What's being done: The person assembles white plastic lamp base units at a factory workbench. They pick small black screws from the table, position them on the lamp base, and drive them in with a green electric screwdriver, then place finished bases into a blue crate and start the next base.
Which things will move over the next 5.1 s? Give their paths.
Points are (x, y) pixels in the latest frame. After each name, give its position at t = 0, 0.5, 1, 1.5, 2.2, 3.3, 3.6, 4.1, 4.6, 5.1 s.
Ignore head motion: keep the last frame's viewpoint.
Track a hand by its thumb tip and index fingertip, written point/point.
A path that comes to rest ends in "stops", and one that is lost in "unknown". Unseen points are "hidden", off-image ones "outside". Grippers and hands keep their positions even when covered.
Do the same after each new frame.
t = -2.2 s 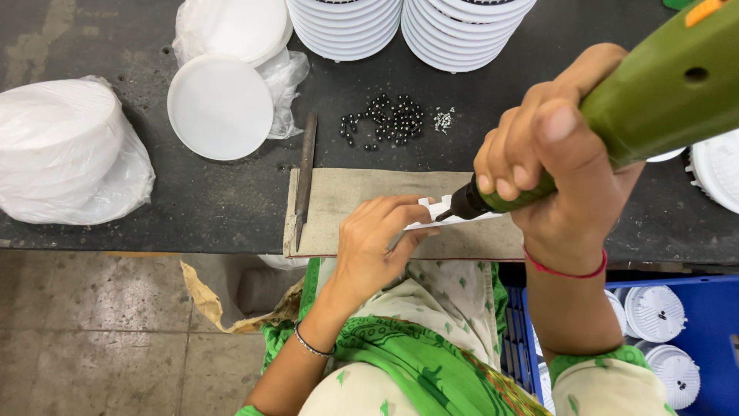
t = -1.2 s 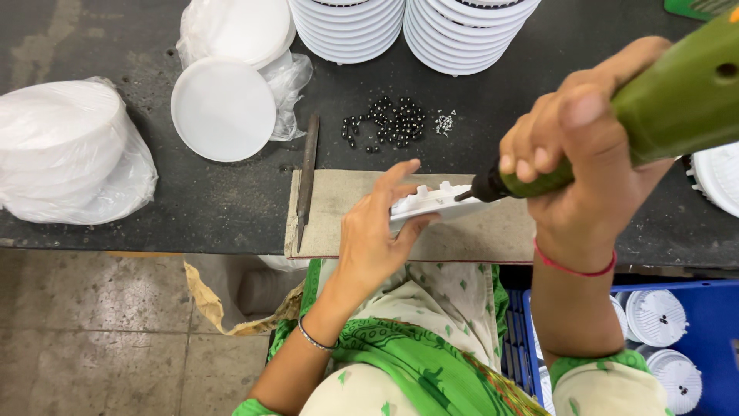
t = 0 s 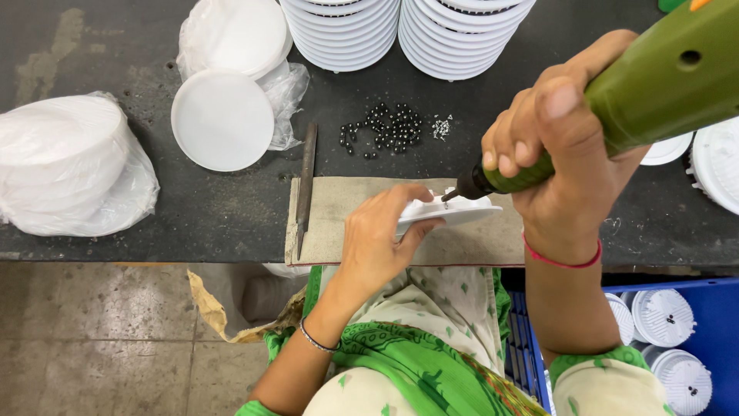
green electric screwdriver: (629, 102) (625, 86) (607, 68) (494, 45) (332, 73) (332, 73) (332, 73) (332, 73) (445, 38) (621, 133)
white round lamp base: (447, 209) (444, 208) (443, 219) (427, 247) (429, 248) (435, 256) (432, 255) (434, 242) (438, 239) (431, 229)
left hand: (436, 220)/(424, 197) (432, 218)/(422, 194) (426, 233)/(424, 206) (410, 270)/(444, 259) (405, 270)/(437, 255) (414, 268)/(422, 237) (408, 267)/(414, 236) (416, 256)/(413, 226) (420, 254)/(416, 225) (420, 242)/(420, 220)
right hand: (558, 88)/(565, 110) (554, 78)/(563, 104) (542, 70)/(555, 83) (464, 113)/(457, 104) (432, 206)/(431, 201) (457, 268)/(444, 259) (455, 262)/(439, 257) (456, 195)/(461, 156) (376, 49)/(394, 71) (553, 135)/(539, 183)

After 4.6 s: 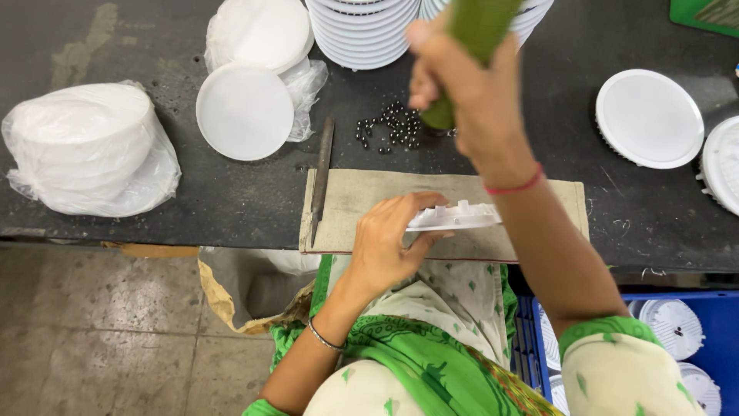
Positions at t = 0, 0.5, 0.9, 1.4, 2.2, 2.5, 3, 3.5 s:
green electric screwdriver: (473, 35) (631, 115) (623, 107) (628, 110) (627, 111) (628, 110) (619, 89) (610, 64)
white round lamp base: (457, 217) (451, 209) (452, 209) (452, 207) (454, 205) (455, 204) (447, 187) (449, 221)
left hand: (439, 232)/(438, 203) (439, 221)/(441, 199) (442, 221)/(444, 200) (440, 221)/(445, 200) (441, 219)/(448, 194) (442, 220)/(448, 194) (439, 203)/(419, 146) (435, 235)/(435, 200)
right hand: (419, 36)/(431, 57) (574, 103)/(558, 151) (556, 103)/(548, 149) (560, 110)/(551, 155) (552, 111)/(548, 153) (550, 112)/(546, 153) (535, 85)/(536, 124) (538, 79)/(527, 95)

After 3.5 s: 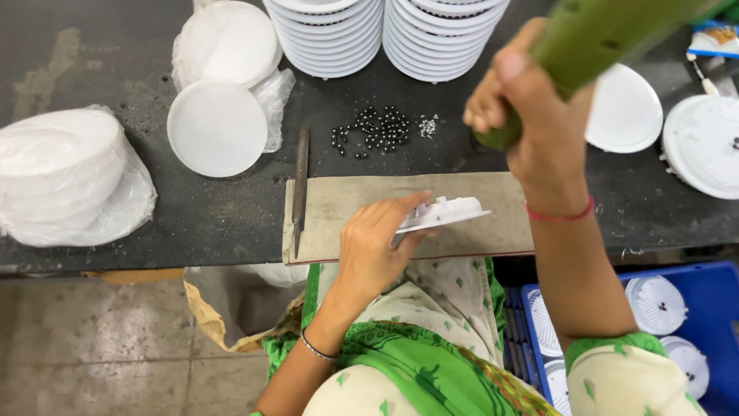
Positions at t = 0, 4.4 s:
green electric screwdriver: (583, 46) (495, 33)
white round lamp base: (440, 215) (611, 90)
right hand: (516, 64)/(506, 82) (531, 130)/(530, 127)

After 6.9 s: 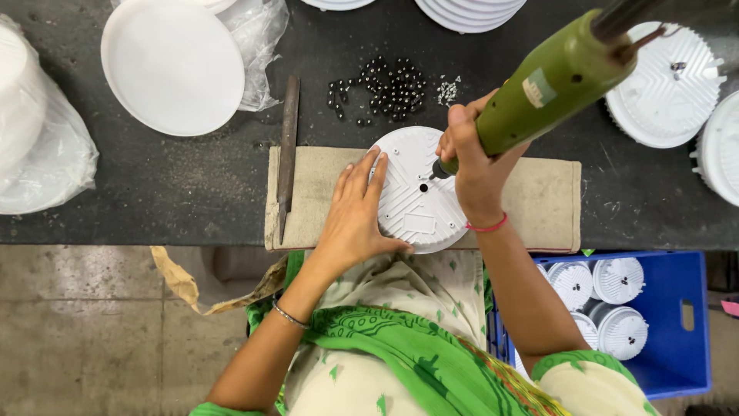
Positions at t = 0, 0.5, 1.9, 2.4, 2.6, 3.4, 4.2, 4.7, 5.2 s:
green electric screwdriver: (537, 92) (556, 104) (558, 96) (609, 93) (674, 130) (658, 148) (655, 161) (604, 132) (589, 134)
white round lamp base: (421, 190) (428, 195) (433, 184) (436, 199) stops
small black clip with screws: hidden hidden hidden hidden (395, 131) (438, 172) (456, 198) (452, 199) (445, 194)
left hand: (408, 254)/(380, 155) (419, 267)/(384, 173) (422, 248)/(391, 150) (382, 166)/(386, 139) (387, 134)/(403, 124) (434, 177)/(440, 167) (424, 222)/(462, 197) (421, 222)/(460, 198) (408, 225)/(451, 197)
right hand: (459, 109)/(471, 119) (474, 128)/(484, 144) (473, 96)/(483, 106) (527, 131)/(538, 143) (597, 149)/(603, 165) (589, 166)/(593, 185) (586, 179)/(591, 200) (545, 160)/(550, 177) (520, 148)/(528, 158)

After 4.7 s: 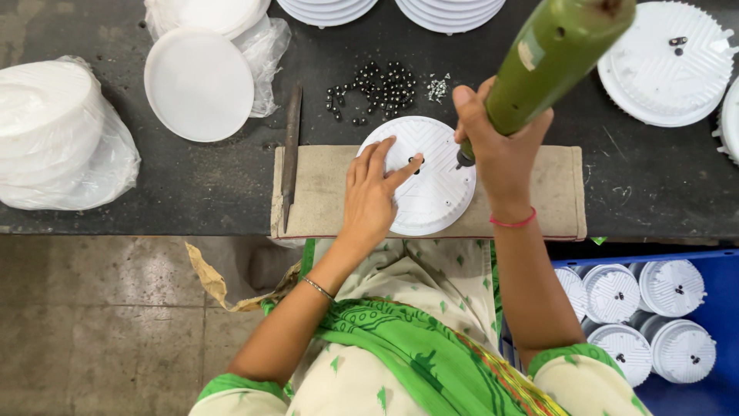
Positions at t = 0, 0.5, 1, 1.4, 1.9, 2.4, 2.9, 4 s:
green electric screwdriver: (537, 67) (515, 69) (511, 69) (503, 67) (509, 72) (497, 60) (485, 44) (331, 71)
white round lamp base: (416, 176) (414, 175) (414, 174) (414, 172) (413, 173) (413, 170) (412, 170) (491, 172)
left hand: (387, 184)/(420, 157) (377, 190)/(413, 157) (376, 189)/(412, 156) (377, 182)/(406, 151) (375, 182)/(392, 143) (377, 172)/(375, 130) (376, 170)/(367, 127) (415, 231)/(434, 218)
right hand: (464, 91)/(473, 109) (439, 81)/(451, 93) (435, 81)/(448, 91) (429, 79)/(442, 90) (430, 82)/(442, 93) (423, 72)/(437, 81) (410, 67)/(425, 77) (585, 156)/(527, 145)

